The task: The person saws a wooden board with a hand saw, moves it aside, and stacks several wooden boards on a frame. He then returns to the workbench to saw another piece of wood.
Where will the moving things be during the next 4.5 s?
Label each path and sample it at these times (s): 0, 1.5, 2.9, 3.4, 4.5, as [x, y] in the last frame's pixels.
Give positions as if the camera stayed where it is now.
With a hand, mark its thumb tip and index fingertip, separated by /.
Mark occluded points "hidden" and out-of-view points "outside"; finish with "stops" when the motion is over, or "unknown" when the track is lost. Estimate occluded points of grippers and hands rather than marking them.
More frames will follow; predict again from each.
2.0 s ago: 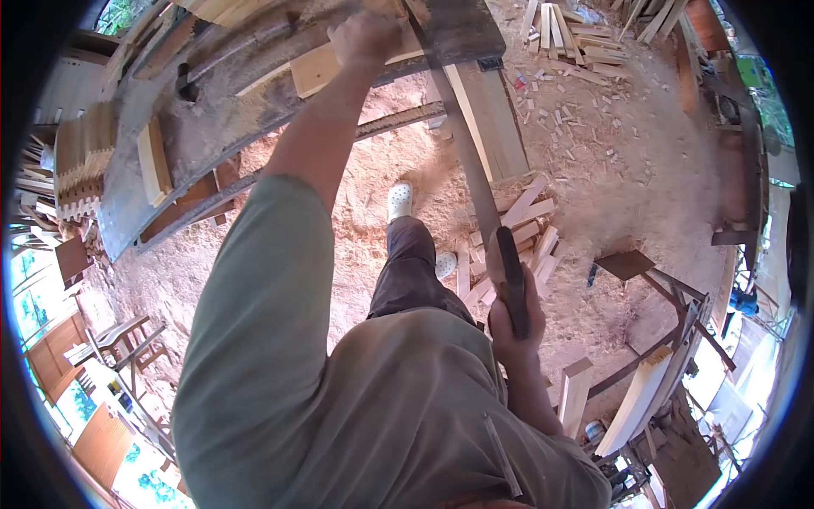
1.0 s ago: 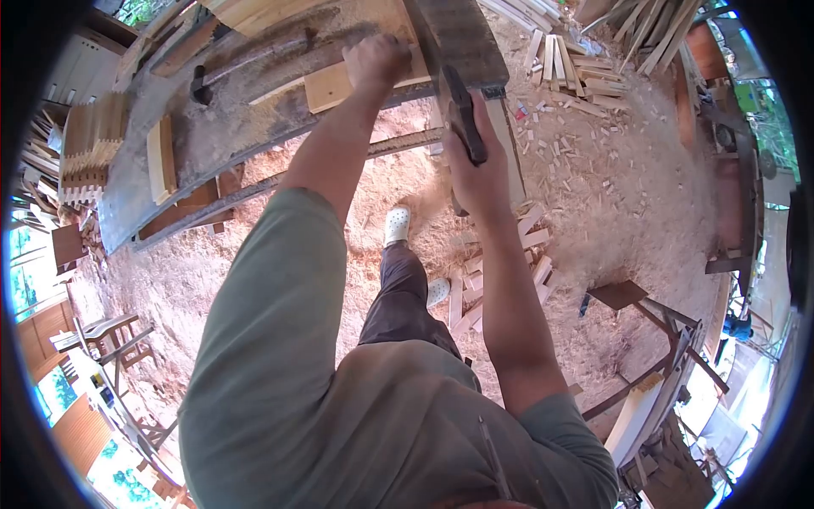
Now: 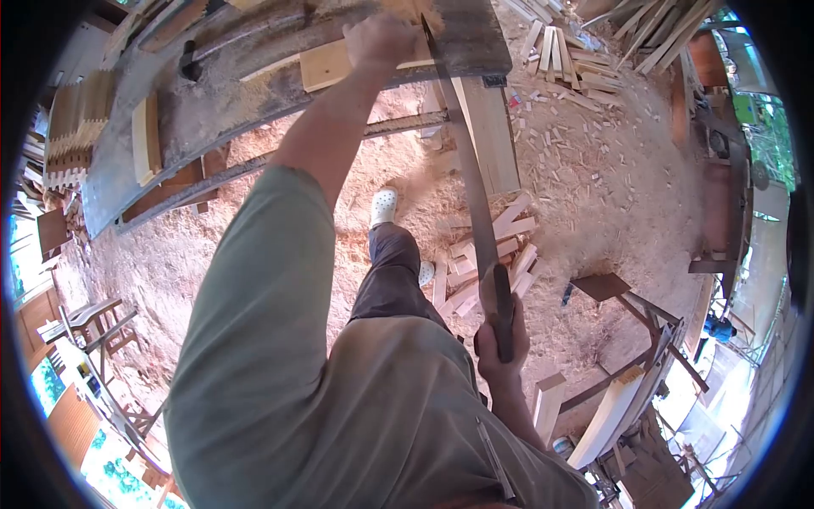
hand saw with dark handle: [478, 210] [445, 38] [470, 198] [450, 153] [482, 164]
short flat wooden board: [348, 59] [340, 59] [325, 84] [326, 83] [366, 59]
left hand: [405, 24]/[395, 30] [398, 23]/[386, 32] [323, 73]/[336, 100] [325, 74]/[339, 101] [411, 22]/[386, 40]
right hand: [485, 314]/[508, 279] [445, 106]/[465, 80] [486, 321]/[498, 290] [467, 264]/[486, 235] [485, 282]/[510, 248]

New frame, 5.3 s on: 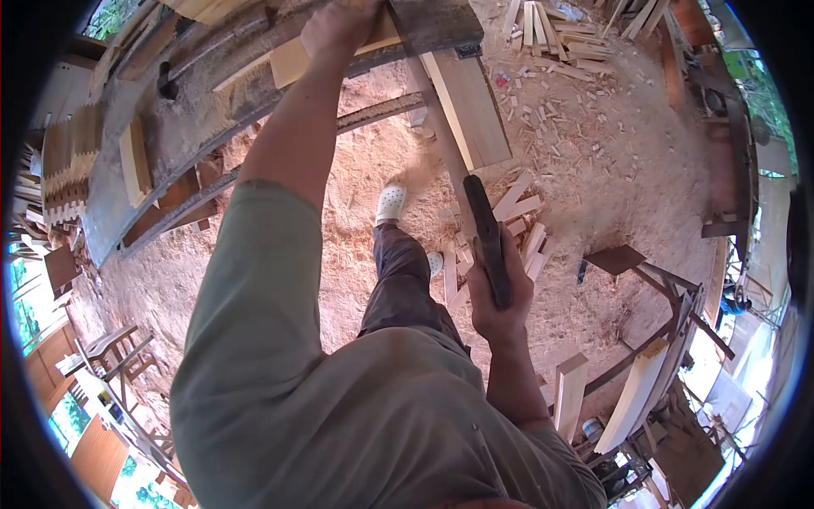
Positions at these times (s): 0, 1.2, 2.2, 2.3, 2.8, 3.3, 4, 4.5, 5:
hand saw with dark handle: [454, 159] [433, 98] [442, 112] [457, 159] [457, 163] [446, 136] [458, 179] [409, 31] [423, 63]
left hand: outside/[346, 16] [387, 5]/[345, 25] [349, 10]/[344, 16] stops
right hand: [472, 268]/[498, 223] [455, 209]/[478, 170] [463, 216]/[479, 179] [475, 265]/[493, 225] [478, 263]/[494, 223] [468, 244]/[484, 206] [475, 283]/[495, 244] [420, 104]/[443, 64] [448, 160]/[467, 123]

